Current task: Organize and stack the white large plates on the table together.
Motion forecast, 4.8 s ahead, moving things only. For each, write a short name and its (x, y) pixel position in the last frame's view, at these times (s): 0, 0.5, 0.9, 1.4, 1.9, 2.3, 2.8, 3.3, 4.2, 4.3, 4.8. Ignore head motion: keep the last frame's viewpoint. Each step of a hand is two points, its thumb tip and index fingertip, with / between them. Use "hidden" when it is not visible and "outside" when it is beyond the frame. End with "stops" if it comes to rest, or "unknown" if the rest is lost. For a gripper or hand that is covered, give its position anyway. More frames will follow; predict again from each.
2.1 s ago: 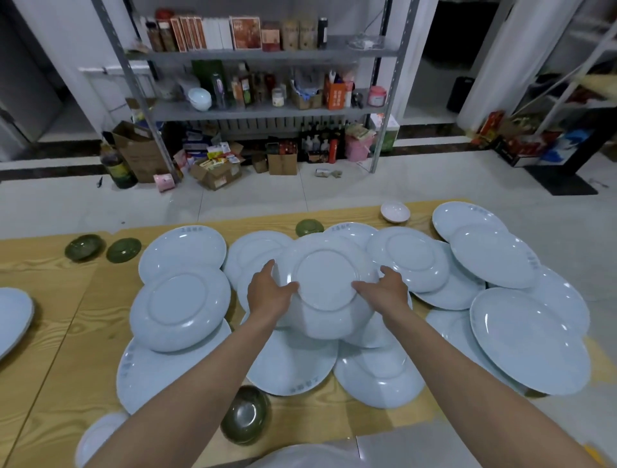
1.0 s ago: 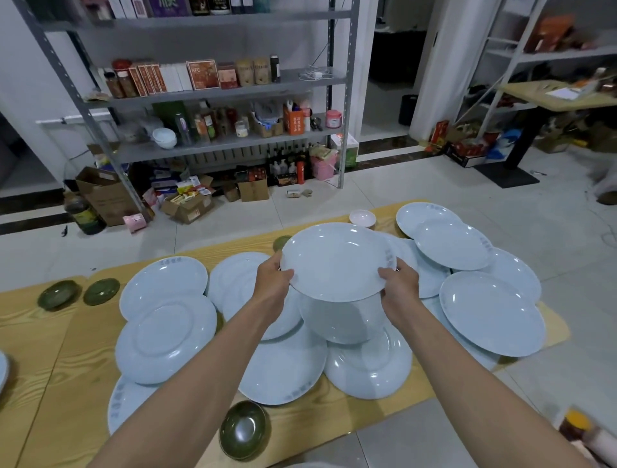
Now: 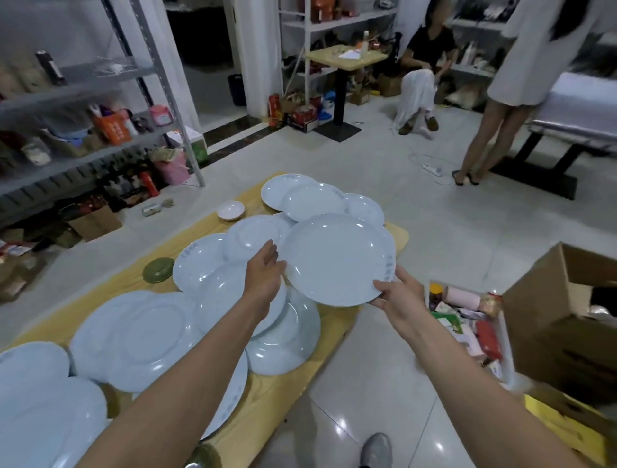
large white plate: (338, 260) (431, 230) (429, 220) (416, 212) (405, 213) (405, 210) (385, 218) (282, 298) outside outside outside
large white plate: (358, 244) (358, 244) (358, 244) (358, 244) (359, 241) (360, 238) (350, 253) (261, 364) hidden hidden hidden
left hand: (284, 263)/(274, 238) (353, 259)/(337, 243) (361, 262)/(347, 242) (346, 264)/(326, 254) (345, 268)/(321, 250) (348, 263)/(322, 253) (340, 282)/(301, 273) (252, 401)/(194, 405) unknown
right hand: (370, 283)/(375, 258) (447, 259)/(458, 236) (445, 246)/(453, 229) (432, 237)/(442, 224) (422, 237)/(430, 223) (426, 233)/(431, 217) (412, 239)/(414, 218) (331, 309)/(328, 269) outside outside outside

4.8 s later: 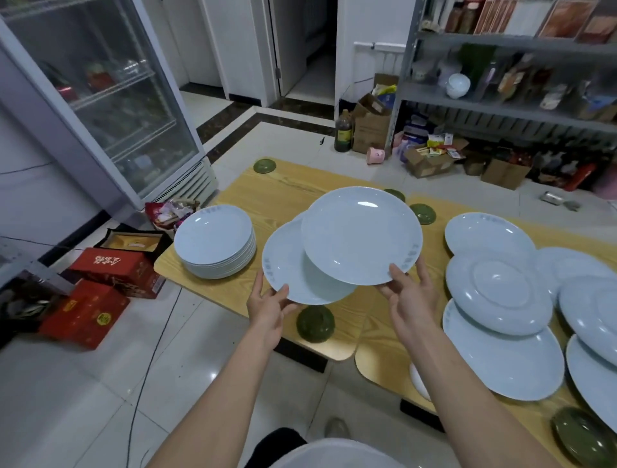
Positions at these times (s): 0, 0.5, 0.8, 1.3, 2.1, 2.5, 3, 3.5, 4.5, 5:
large white plate: (362, 235) (364, 227) (355, 228) (340, 229) (328, 236) (324, 234) (325, 236) (327, 232) (327, 232) hidden
large white plate: (306, 262) (309, 234) (308, 231) (313, 233) (317, 234) (318, 234) (318, 231) hidden hidden hidden
left hand: (289, 289)/(263, 270) (293, 255)/(279, 237) (292, 250)/(282, 232) (294, 247)/(287, 232) (290, 244)/(288, 230) (289, 246)/(287, 230) (288, 247)/(287, 228) (308, 230)/(314, 222) outside outside
right hand: (387, 265)/(411, 252) (374, 250)/(401, 245) (361, 250)/(389, 249) (345, 248)/(372, 248) (338, 254)/(358, 249) (338, 260)/(344, 245) (334, 259)/(348, 251) (335, 249)/(349, 247) outside outside

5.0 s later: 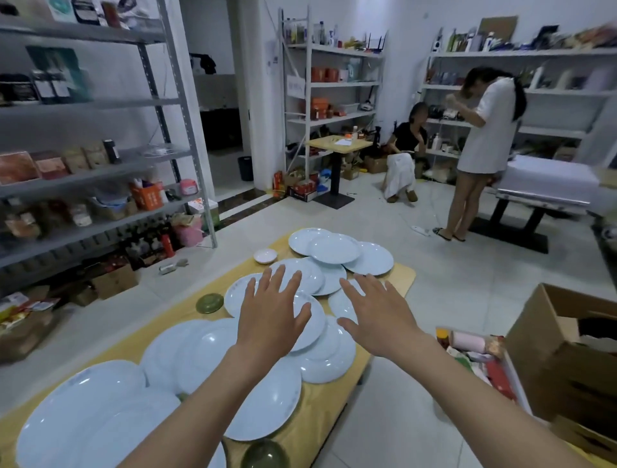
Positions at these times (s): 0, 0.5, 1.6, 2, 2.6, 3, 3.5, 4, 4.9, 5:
large white plate: (335, 248) (335, 248) (335, 248) (335, 248) (336, 247) (352, 227) (376, 219) stops
left hand: (307, 299)/(297, 267) (349, 264)/(338, 242) (354, 228)/(342, 218) (346, 236)/(334, 229) (345, 245)/(332, 239) (356, 244)/(343, 238) (370, 256)/(355, 253) (364, 267)/(346, 265) (368, 264)/(348, 256) (370, 262)/(349, 255)
right hand: (337, 311)/(343, 272) (370, 272)/(371, 244) (367, 231)/(362, 219) (358, 239)/(356, 232) (356, 254)/(356, 251) (371, 236)/(371, 231) (396, 228)/(395, 222) stops

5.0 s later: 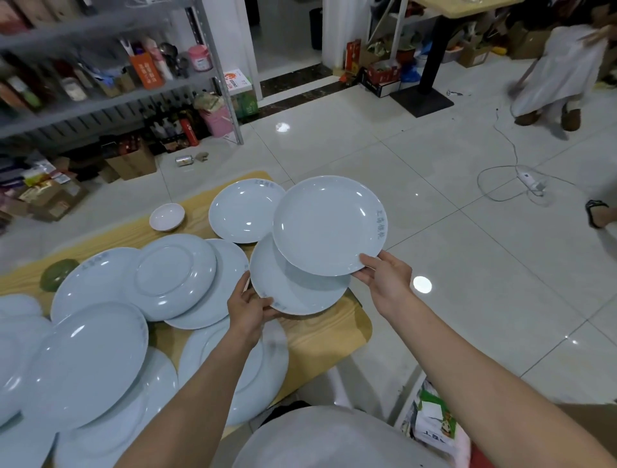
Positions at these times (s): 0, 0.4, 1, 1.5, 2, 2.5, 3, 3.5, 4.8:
large white plate: (330, 225) (304, 227) (102, 381) outside outside outside outside outside outside
large white plate: (299, 272) (274, 278) (92, 449) outside outside outside outside outside outside
left hand: (275, 302)/(253, 272) (255, 324)/(217, 295) outside outside unknown
right hand: (357, 259)/(360, 248) (344, 267)/(345, 251) (184, 431)/(182, 396) outside outside outside outside outside outside

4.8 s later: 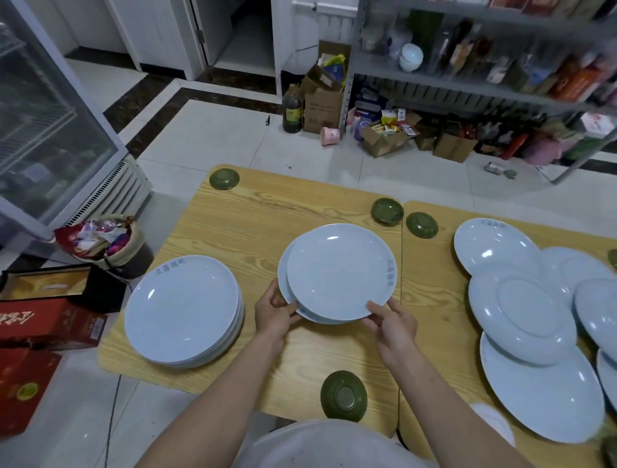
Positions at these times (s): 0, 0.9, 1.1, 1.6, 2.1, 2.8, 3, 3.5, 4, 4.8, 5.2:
large white plate: (341, 271) (333, 269) (333, 269) (330, 271) (326, 272) (326, 272) (326, 272) hidden hidden hidden hidden
left hand: (303, 303)/(280, 274) (296, 303)/(280, 277) (295, 304)/(280, 277) (294, 305)/(280, 278) (337, 278)/(335, 258) outside outside outside outside outside outside
right hand: (364, 304)/(375, 294) (359, 300)/(364, 287) (356, 303)/(364, 289) (349, 305)/(363, 291) (372, 300)/(384, 270) outside outside outside outside outside outside

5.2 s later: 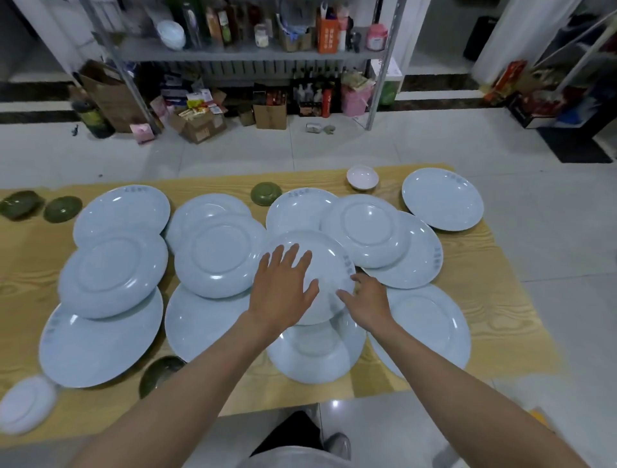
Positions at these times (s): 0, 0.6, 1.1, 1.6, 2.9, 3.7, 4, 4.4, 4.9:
large white plate: (308, 277) (312, 276) (442, 261) (555, 277) (563, 189) (538, 200) (536, 197) (552, 179) (537, 169)
large white plate: (443, 199) (443, 199) (443, 199) (443, 199) (443, 199) (440, 198) (447, 196) (471, 184) (466, 188)
left hand: (315, 275)/(307, 246) (320, 259)/(315, 231) (424, 262)/(423, 225) (549, 293)/(540, 252) (515, 216)/(495, 194) (460, 225)/(425, 215) (466, 225)/(431, 207) (490, 220)/(449, 199) (493, 235)/(443, 212)
right hand: (337, 291)/(352, 276) (350, 295)/(351, 273) (481, 300)/(484, 274) (603, 323)/(612, 297) (604, 218)/(604, 201) (578, 223)/(575, 208) (579, 220)/(575, 205) (603, 206)/(600, 185) (604, 207)/(608, 174)

